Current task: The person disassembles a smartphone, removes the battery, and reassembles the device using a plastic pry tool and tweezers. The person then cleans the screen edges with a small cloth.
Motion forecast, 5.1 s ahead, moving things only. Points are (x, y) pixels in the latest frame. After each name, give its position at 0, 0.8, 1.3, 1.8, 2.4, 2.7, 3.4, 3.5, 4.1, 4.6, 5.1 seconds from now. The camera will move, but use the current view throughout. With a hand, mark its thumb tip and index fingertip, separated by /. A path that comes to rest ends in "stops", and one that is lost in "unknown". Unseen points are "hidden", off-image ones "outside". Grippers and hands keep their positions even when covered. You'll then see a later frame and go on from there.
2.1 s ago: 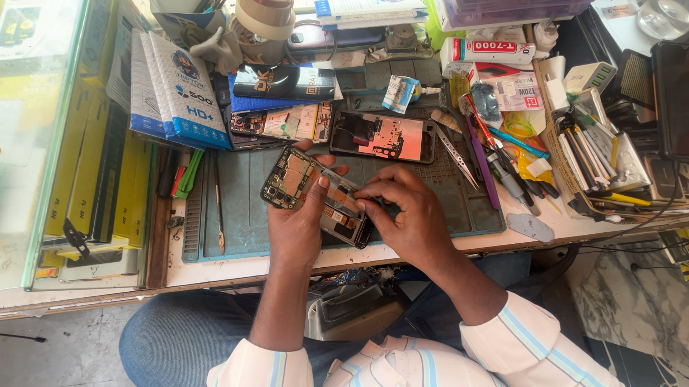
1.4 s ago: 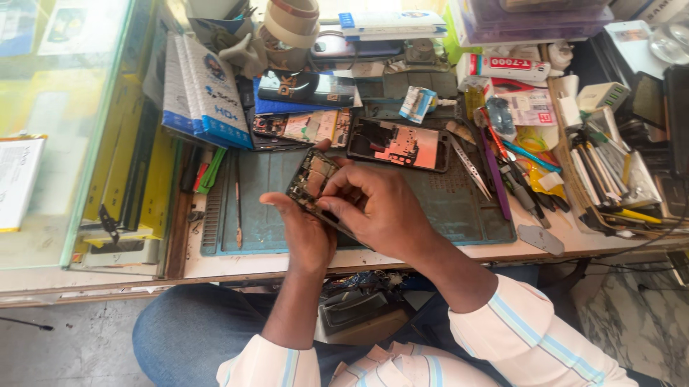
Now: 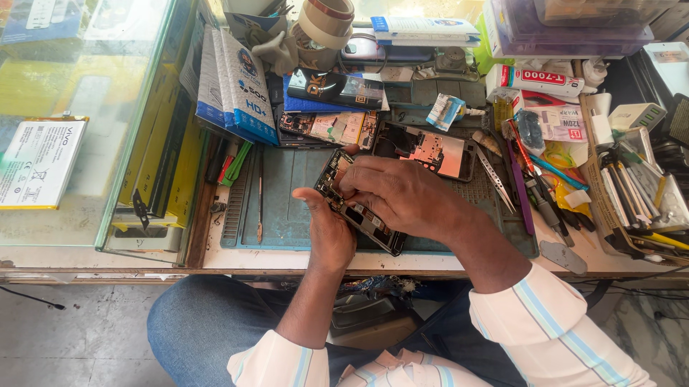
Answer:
left hand: (296, 195)/(351, 167) (299, 192)/(353, 168) (294, 190)/(348, 174) (291, 190)/(350, 161) (290, 200)/(352, 153) (293, 207)/(350, 152) (292, 206)/(350, 153) (290, 205)/(350, 153) (293, 203)/(352, 152) stops
right hand: (354, 201)/(348, 190) (361, 201)/(346, 192) (351, 207)/(347, 196) (357, 213)/(347, 200) (391, 230)/(388, 219) (406, 240)/(405, 229) (427, 244)/(424, 230) (431, 244)/(429, 232) (444, 248)/(442, 240) (393, 211)/(388, 197) outside

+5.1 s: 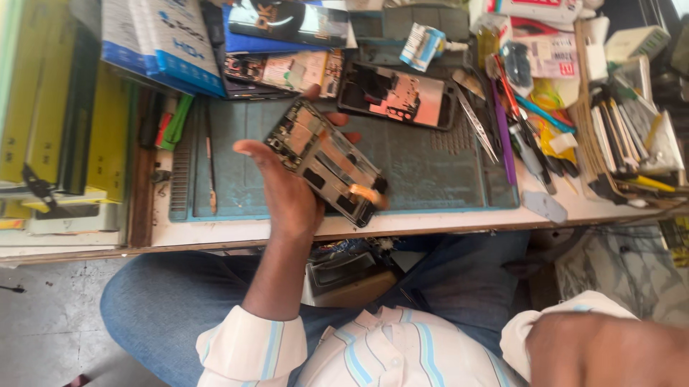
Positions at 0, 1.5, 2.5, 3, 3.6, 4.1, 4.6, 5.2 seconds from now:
opened smartphone with black screen: (326, 162) (327, 151) (342, 161) (347, 163) (338, 169) stops
silver metal tweezers: (476, 124) (476, 124) (476, 124) (476, 124) (472, 120) (491, 115) (499, 125) (430, 168)
left hand: (239, 150)/(313, 92) (235, 127)/(291, 80) (335, 184)/(287, 114) (331, 183)/(288, 119) (359, 184)/(351, 168) (344, 188)/(343, 174) (348, 193)/(348, 183) (351, 203)/(343, 199)
right hand: (615, 379)/(630, 365) (357, 222)/(390, 145) (378, 212)/(399, 133) (378, 210)/(395, 136) (472, 140)/(484, 119) (506, 143)/(504, 119) (481, 171)/(479, 141) (388, 180)/(391, 170)

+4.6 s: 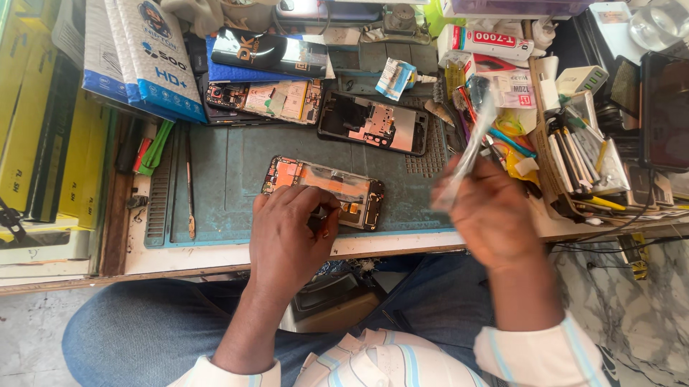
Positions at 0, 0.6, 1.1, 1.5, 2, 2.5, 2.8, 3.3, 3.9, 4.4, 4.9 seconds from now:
silver metal tweezers: (469, 151) (405, 188) (401, 187) (402, 193) (405, 192) (399, 193) (415, 184) (407, 213) (398, 228) (398, 228) (433, 208)
left hand: (330, 216)/(330, 206) (333, 226)/(325, 222) (332, 227)/(327, 223) (331, 228)/(327, 223) (331, 227)/(326, 223) (334, 228)/(326, 228) (333, 217)/(329, 214) (333, 203)/(327, 200) stops
right hand: (455, 193)/(452, 165) (368, 202)/(372, 193) (364, 202)/(369, 195) (364, 204)/(371, 198) (367, 206)/(375, 199) (364, 206)/(370, 198) (380, 193)/(383, 186) (370, 220)/(376, 210) (363, 227)/(371, 216) (363, 227)/(373, 216) (397, 206)/(403, 196)

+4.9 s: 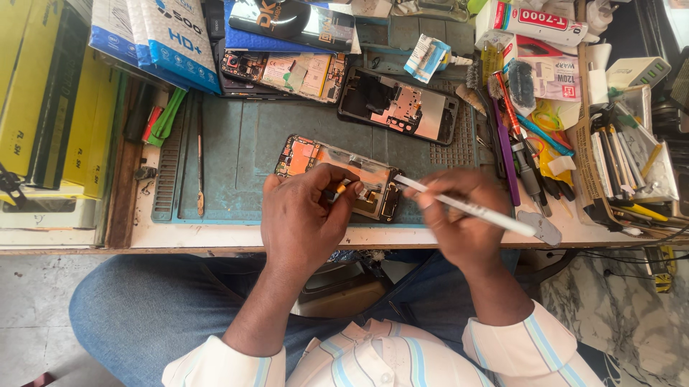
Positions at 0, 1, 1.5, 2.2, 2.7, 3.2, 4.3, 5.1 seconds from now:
opened smartphone with black screen: (339, 178) (339, 178) (339, 178) (339, 178) (339, 176) (344, 177) (355, 177) (320, 218)
silver metal tweezers: (465, 206) (459, 196) (518, 200) (522, 138) (500, 152) stops
left hand: (356, 186)/(347, 186) (376, 219)/(379, 210) (388, 239)/(385, 229) (376, 214)/(368, 211) (291, 167)/(283, 142) (281, 173)/(280, 145) (294, 162)/(279, 131) (229, 191)/(273, 111)
right hand: (420, 198)/(427, 189) (419, 184)/(418, 181) (470, 175)/(486, 163) (522, 170)/(534, 156) (411, 197)/(428, 157) (379, 219)/(391, 144) (413, 210)/(424, 174) (337, 319)/(325, 306)

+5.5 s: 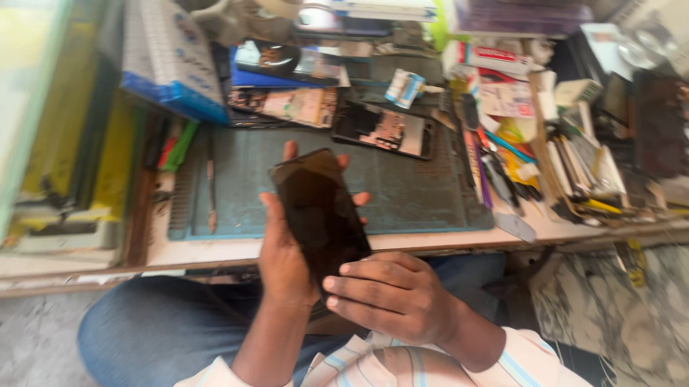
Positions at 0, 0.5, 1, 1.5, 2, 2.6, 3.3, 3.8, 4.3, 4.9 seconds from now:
opened smartphone with black screen: (323, 224) (322, 226) (320, 222) (325, 232) (334, 242) (349, 274) (366, 287) (366, 291) (367, 293) (373, 311)
small thin pry blade: hidden hidden hidden hidden hidden hidden (377, 226) (369, 232) (370, 233) (380, 247)
left hand: (257, 194)/(290, 144) (265, 191)/(308, 150) (265, 189)/(309, 152) (264, 190)/(319, 156) (279, 199)/(336, 165) (301, 226)/(363, 200) (331, 234)/(388, 226) (340, 241)/(393, 248) (343, 241)/(395, 252) (358, 254)/(410, 277)
right hand: (349, 308)/(334, 299) (352, 306)/(339, 304) (350, 306)/(337, 300) (453, 161)/(454, 157) (457, 155)/(460, 152) (445, 173)/(453, 155) (395, 231)/(397, 221) (383, 235)/(383, 228) (385, 236)/(385, 229) (394, 247)/(388, 239)

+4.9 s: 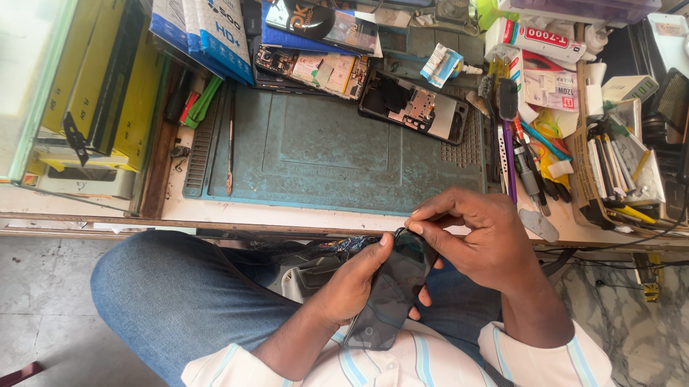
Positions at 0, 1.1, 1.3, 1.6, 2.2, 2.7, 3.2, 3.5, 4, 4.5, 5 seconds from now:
opened smartphone with black screen: (390, 289) (397, 296) (399, 299) (396, 300) (327, 246) (303, 216) (301, 214) (300, 214) (300, 211) (303, 209) (305, 208)
small thin pry blade: (406, 226) (413, 234) (415, 235) (411, 238) (378, 296) (358, 275) (356, 272) (356, 271) (358, 266) (362, 261) (365, 254)
left hand: (381, 230)/(431, 261) (394, 238)/(436, 274) (393, 241)/(435, 279) (391, 240)/(432, 279) (260, 208)/(306, 159) (232, 208)/(251, 152) (233, 210)/(248, 154) (233, 212)/(246, 156) (243, 214)/(243, 159) (254, 210)/(244, 159) (262, 209)/(249, 156)
right hand: (421, 228)/(416, 219) (427, 236)/(426, 227) (426, 232)/(425, 225) (426, 231)/(428, 221) (406, 292)/(420, 274) (373, 279)/(383, 271) (370, 275)/(379, 271) (368, 274)/(379, 270) (359, 278)/(373, 278) (359, 278)/(374, 281) (376, 256)/(383, 251)

